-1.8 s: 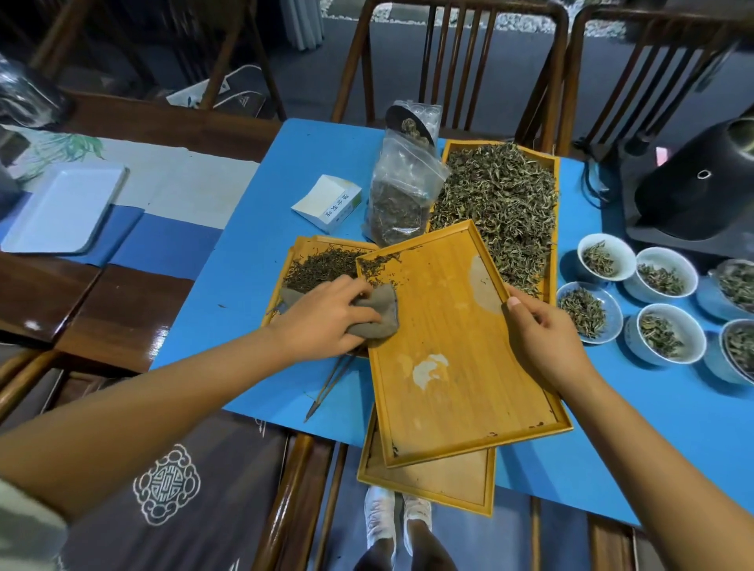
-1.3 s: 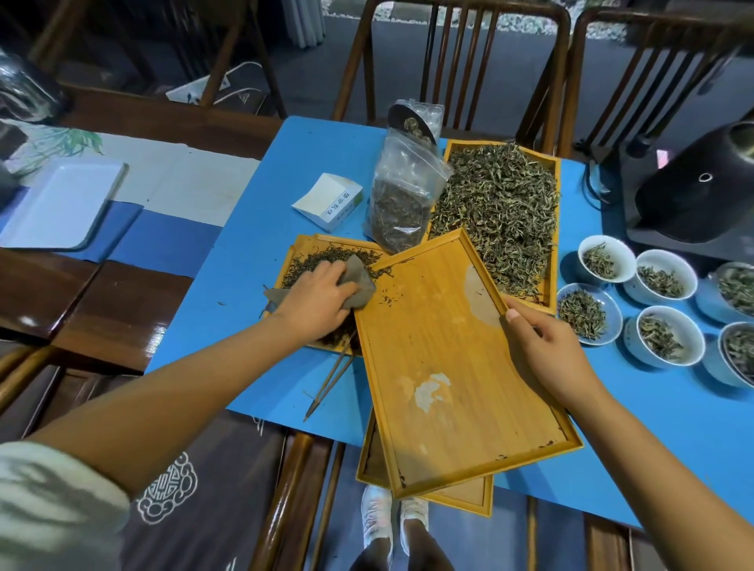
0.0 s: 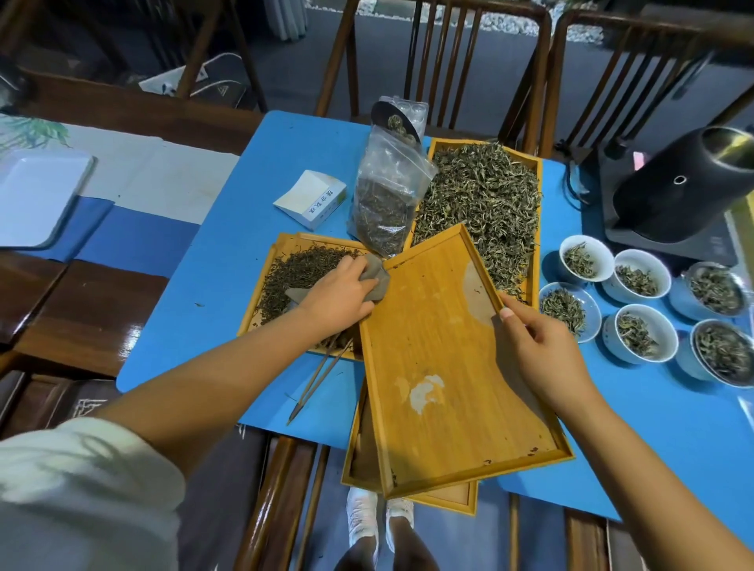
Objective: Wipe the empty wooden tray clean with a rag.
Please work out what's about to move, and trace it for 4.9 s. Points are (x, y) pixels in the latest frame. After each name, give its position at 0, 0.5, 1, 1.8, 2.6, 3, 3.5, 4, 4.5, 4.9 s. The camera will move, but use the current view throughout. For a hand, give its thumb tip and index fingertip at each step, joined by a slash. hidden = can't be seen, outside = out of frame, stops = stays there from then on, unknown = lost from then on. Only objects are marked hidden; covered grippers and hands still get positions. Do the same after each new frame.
wooden tray with worn patches: (454, 359) (452, 357) (450, 360) (455, 380) (562, 448) (583, 459) (571, 448) (563, 442) (557, 448) (555, 446)
gray rag: (365, 279) (358, 288) (338, 280) (327, 271) (373, 303) (414, 338) (439, 363) (432, 368) (439, 368) (451, 368)
left hand: (374, 297)/(376, 270) (362, 308)/(366, 285) (349, 299)/(343, 280) (335, 282)/(327, 271) (377, 313)/(372, 299) (418, 343)/(411, 328) (439, 369)/(431, 350) (434, 376)/(426, 354) (438, 375)/(431, 354) (451, 377)/(443, 355)
right hand: (504, 309)/(493, 288) (502, 300)/(491, 280) (498, 306)/(487, 285) (528, 356)/(520, 331) (637, 445)/(626, 421) (650, 458)/(639, 433) (629, 451)/(622, 426) (622, 448)/(617, 425) (618, 456)/(611, 434) (616, 453)/(613, 432)

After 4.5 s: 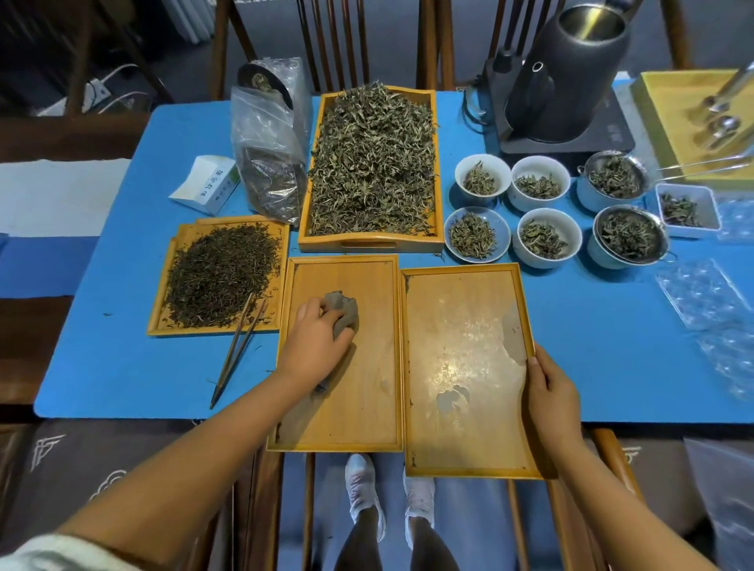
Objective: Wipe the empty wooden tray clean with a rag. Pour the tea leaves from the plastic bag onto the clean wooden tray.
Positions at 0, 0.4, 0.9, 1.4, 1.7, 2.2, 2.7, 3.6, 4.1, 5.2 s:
wooden tray with worn patches: (469, 365) (469, 364) (459, 382) stops
gray rag: (339, 316) (351, 313) (427, 297) (590, 302) (588, 311) (570, 326) stops
clear plastic tea bag: (270, 157) (270, 157) (270, 157) (270, 157) (270, 157) (270, 157) (270, 157) (270, 157) (274, 158) (253, 184)
left hand: (346, 324)/(340, 306) (358, 323)/(352, 305) (438, 307)/(433, 291) (600, 324)/(590, 293) (603, 347)/(584, 293) (548, 297)/(537, 271) (354, 274)/(351, 251) (237, 206)/(222, 185) (247, 184)/(253, 162) (235, 227)/(231, 204)
right hand: (535, 360)/(531, 342) (534, 358)/(533, 339) (552, 333)/(559, 312) (642, 325)/(654, 303) (648, 333)/(658, 313) (577, 302)/(583, 282) (422, 262)/(427, 237) (268, 203)/(295, 185) (272, 193)/(296, 178) (259, 218)/(272, 190)

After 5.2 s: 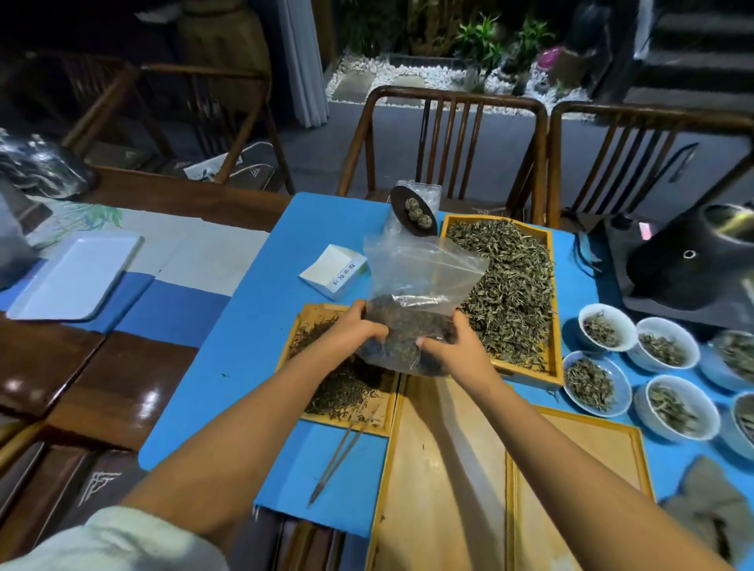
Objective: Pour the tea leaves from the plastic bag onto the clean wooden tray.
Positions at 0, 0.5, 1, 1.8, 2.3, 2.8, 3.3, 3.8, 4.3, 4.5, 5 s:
clear plastic tea bag: (416, 306) (441, 420) (465, 516) (462, 537) (468, 531) (477, 534) (485, 548) (497, 558) (508, 563) (513, 566) outside
left hand: (385, 337)/(380, 311) (420, 454)/(410, 416) (456, 554)/(460, 538) (451, 557)/(453, 547) (463, 543)/(455, 510) (464, 515)/(462, 504) (478, 532)/(470, 511) (483, 525)/(479, 517) (493, 531)/(489, 516) (500, 537)/(492, 510) (501, 557)/(490, 523)
right hand: (415, 337)/(428, 313) (438, 468)/(458, 418) (468, 563)/(467, 526) outside/(460, 531) (482, 568)/(496, 485) (490, 528)/(504, 476) (503, 536)/(510, 481) (522, 541)/(518, 478) (541, 555)/(527, 473) (552, 559)/(533, 473) outside/(531, 481)

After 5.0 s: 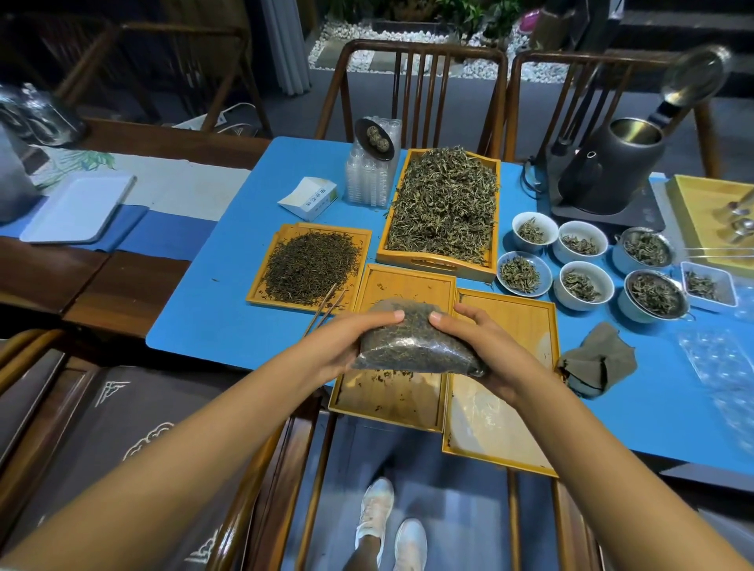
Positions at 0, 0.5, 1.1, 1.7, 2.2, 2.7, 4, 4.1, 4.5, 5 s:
clear plastic tea bag: (416, 339) (414, 372) (513, 393) (542, 407) (546, 393) (552, 358) (566, 331) (564, 335) (523, 308) (399, 202)
left hand: (405, 320)/(408, 322) (414, 392)/(399, 345) (512, 418)/(484, 361) (531, 392)/(528, 401) (532, 371)/(523, 380) (517, 331)/(516, 339) (534, 294)/(542, 303) (533, 300)/(539, 307) (493, 290)/(497, 282) (382, 232)/(364, 205)
right hand: (432, 323)/(444, 303) (430, 404)/(449, 343) (524, 433)/(544, 363) (549, 388)/(561, 375) (552, 369)/(561, 365) (565, 329)/(556, 341) (585, 296)/(574, 308) (582, 300)/(571, 310) (550, 273)/(538, 277) (416, 219)/(413, 196)

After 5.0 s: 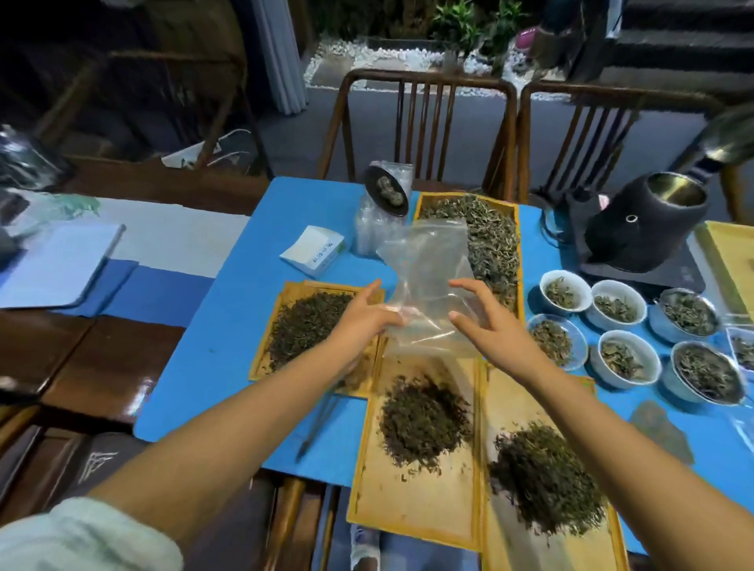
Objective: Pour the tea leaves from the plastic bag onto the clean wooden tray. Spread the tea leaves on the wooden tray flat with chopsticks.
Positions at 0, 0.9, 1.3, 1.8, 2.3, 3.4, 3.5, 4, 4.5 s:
clear plastic tea bag: (426, 288) (373, 226) stops
wooden chopstick tongs: (318, 426) (318, 426) (318, 426) (318, 426) (325, 411) (444, 410) (450, 418) (436, 462) (427, 475)
left hand: (406, 319)/(382, 280) (348, 260)/(350, 247) (343, 260)/(335, 237) (338, 303)/(330, 283) (298, 400)/(306, 390) (362, 443)/(362, 415) (362, 444)/(361, 414) (358, 443)/(359, 418) (356, 442)/(359, 417)
right hand: (448, 313)/(445, 285) (391, 274)/(382, 248) (393, 272)/(390, 244) (369, 325)/(369, 297) (313, 418)/(336, 419) (451, 434)/(460, 429) (463, 445)/(471, 436) (452, 487)/(457, 475) (442, 504)/(450, 497)

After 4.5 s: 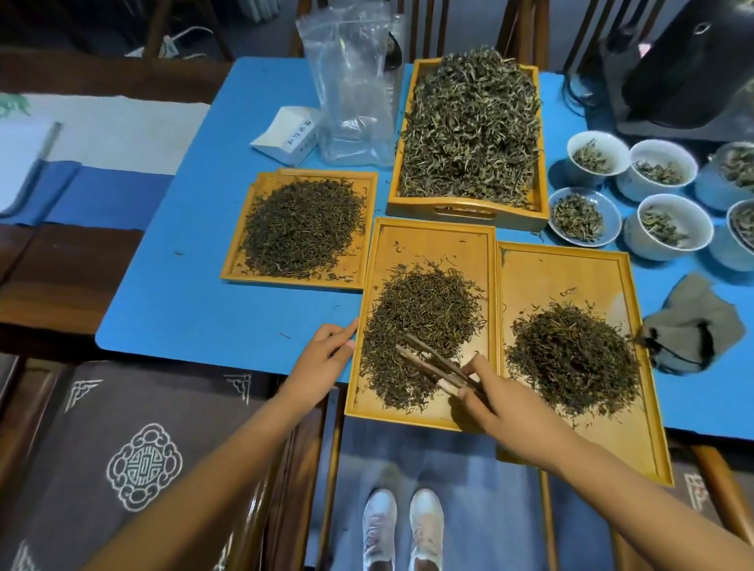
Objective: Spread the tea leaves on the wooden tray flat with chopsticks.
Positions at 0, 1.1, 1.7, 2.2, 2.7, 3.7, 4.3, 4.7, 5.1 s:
wooden chopstick tongs: (436, 363) (427, 332) (479, 322) (489, 293) (452, 271) (426, 254) (455, 269) (459, 313) (440, 332)
right hand: (455, 390)/(464, 382) (443, 352)/(447, 340) (504, 344)/(507, 330) (504, 311)/(512, 303) (462, 287)/(471, 282) (437, 269)/(446, 263) (461, 283)/(470, 282) (469, 334)/(480, 329) (455, 355)/(463, 347)

